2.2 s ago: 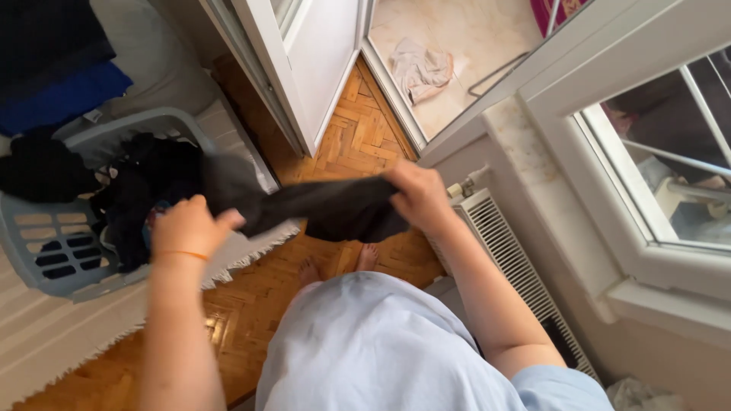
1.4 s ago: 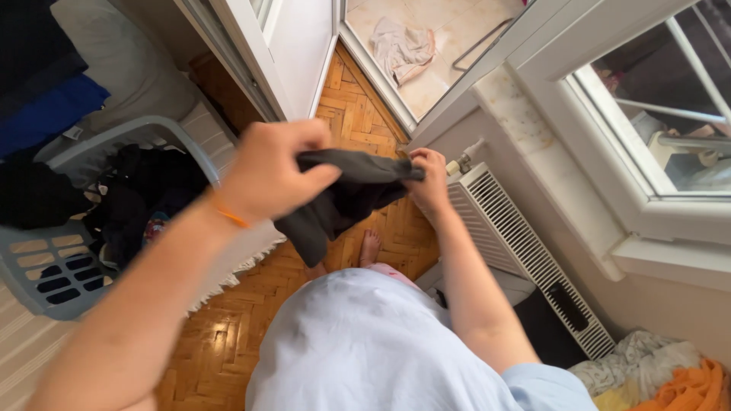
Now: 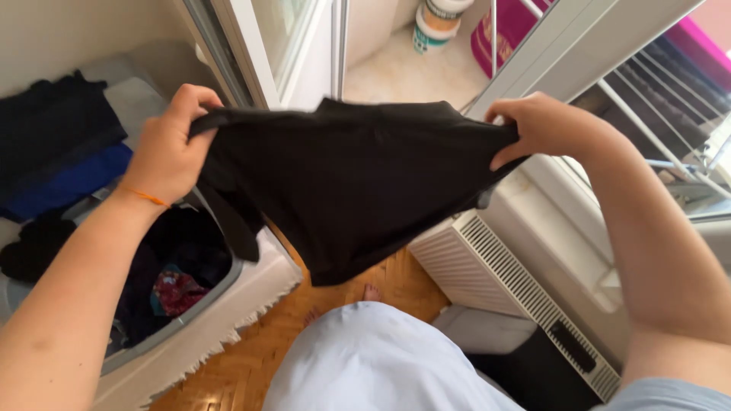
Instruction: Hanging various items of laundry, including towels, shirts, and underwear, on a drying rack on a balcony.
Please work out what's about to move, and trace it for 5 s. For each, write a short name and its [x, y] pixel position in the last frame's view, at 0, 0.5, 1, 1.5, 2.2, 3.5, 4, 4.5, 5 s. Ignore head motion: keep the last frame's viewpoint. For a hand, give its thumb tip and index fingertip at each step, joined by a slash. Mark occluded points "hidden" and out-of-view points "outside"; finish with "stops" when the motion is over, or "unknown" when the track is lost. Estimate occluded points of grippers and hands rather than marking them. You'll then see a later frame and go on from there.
black long-sleeved shirt: [354, 171] [365, 126] [377, 78] [440, 119] [348, 15] outside outside [528, 22] [530, 13]

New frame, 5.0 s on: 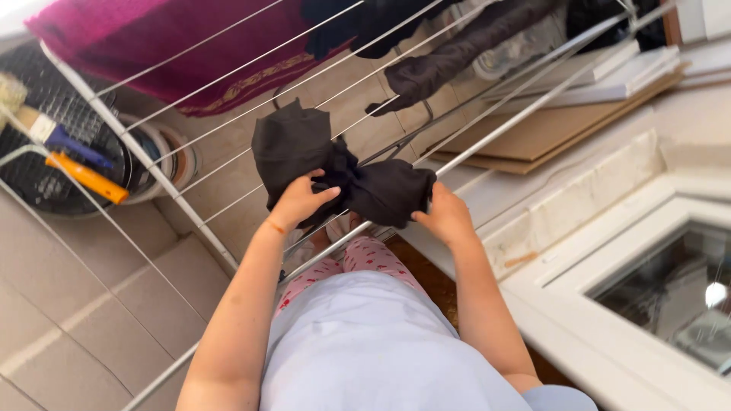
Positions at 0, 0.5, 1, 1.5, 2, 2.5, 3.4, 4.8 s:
black long-sleeved shirt: [348, 177] [351, 190] [374, 179] [362, 188] [373, 203] [386, 180] [477, 119] [495, 105]
left hand: [336, 189]/[327, 172] [279, 217]/[275, 211] [389, 206]/[360, 220] [367, 218]/[372, 205] [251, 267]/[308, 232] [282, 249]/[282, 224] [368, 203]/[355, 211] [414, 186]/[399, 185]
right hand: [414, 217]/[433, 189] [393, 192]/[423, 167] [398, 200]/[402, 199] [391, 205]/[403, 193] [505, 148]/[457, 154] [523, 126]/[505, 114] [618, 30]/[626, 41] [623, 22]/[626, 23]

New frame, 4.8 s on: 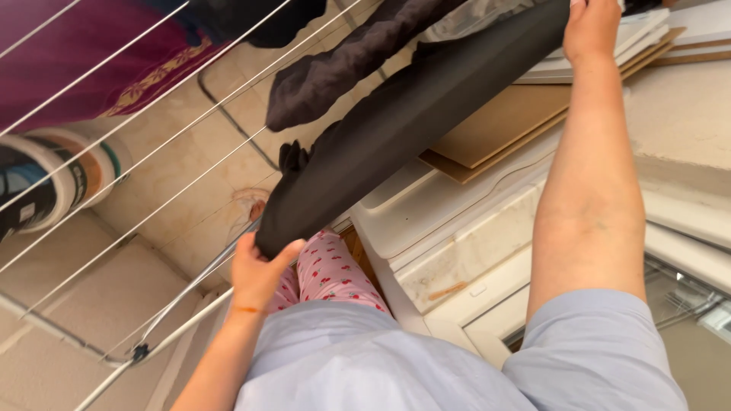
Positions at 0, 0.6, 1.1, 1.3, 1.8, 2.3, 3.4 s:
black long-sleeved shirt: [400, 123] [398, 126] [397, 119] [396, 118] [393, 122] [362, 150] [381, 123]
left hand: [292, 240]/[276, 236] [264, 267]/[263, 252] [267, 264]/[263, 258] [245, 256]/[256, 255] [263, 266]/[263, 245] [270, 245]/[271, 236] [296, 242]/[297, 241]
right hand: outside outside/[593, 0] outside outside outside [468, 27]/[468, 15] [301, 236]/[298, 235]

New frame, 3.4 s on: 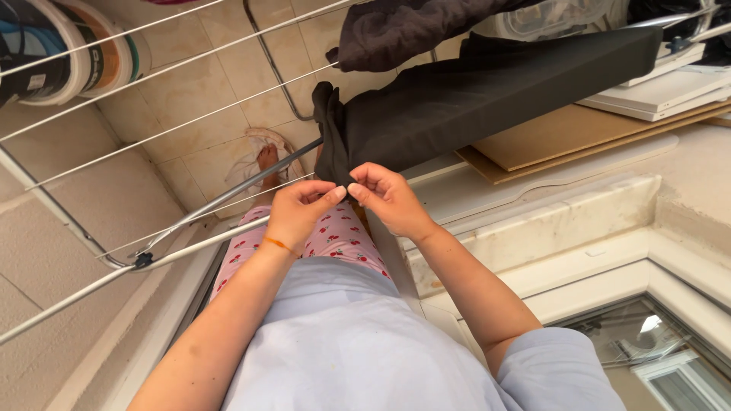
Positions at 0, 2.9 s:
black long-sleeved shirt: [468, 97] [442, 103]
left hand: [340, 193]/[338, 193] [279, 199]/[281, 188]
right hand: [352, 189]/[349, 187] [668, 43]/[687, 53]

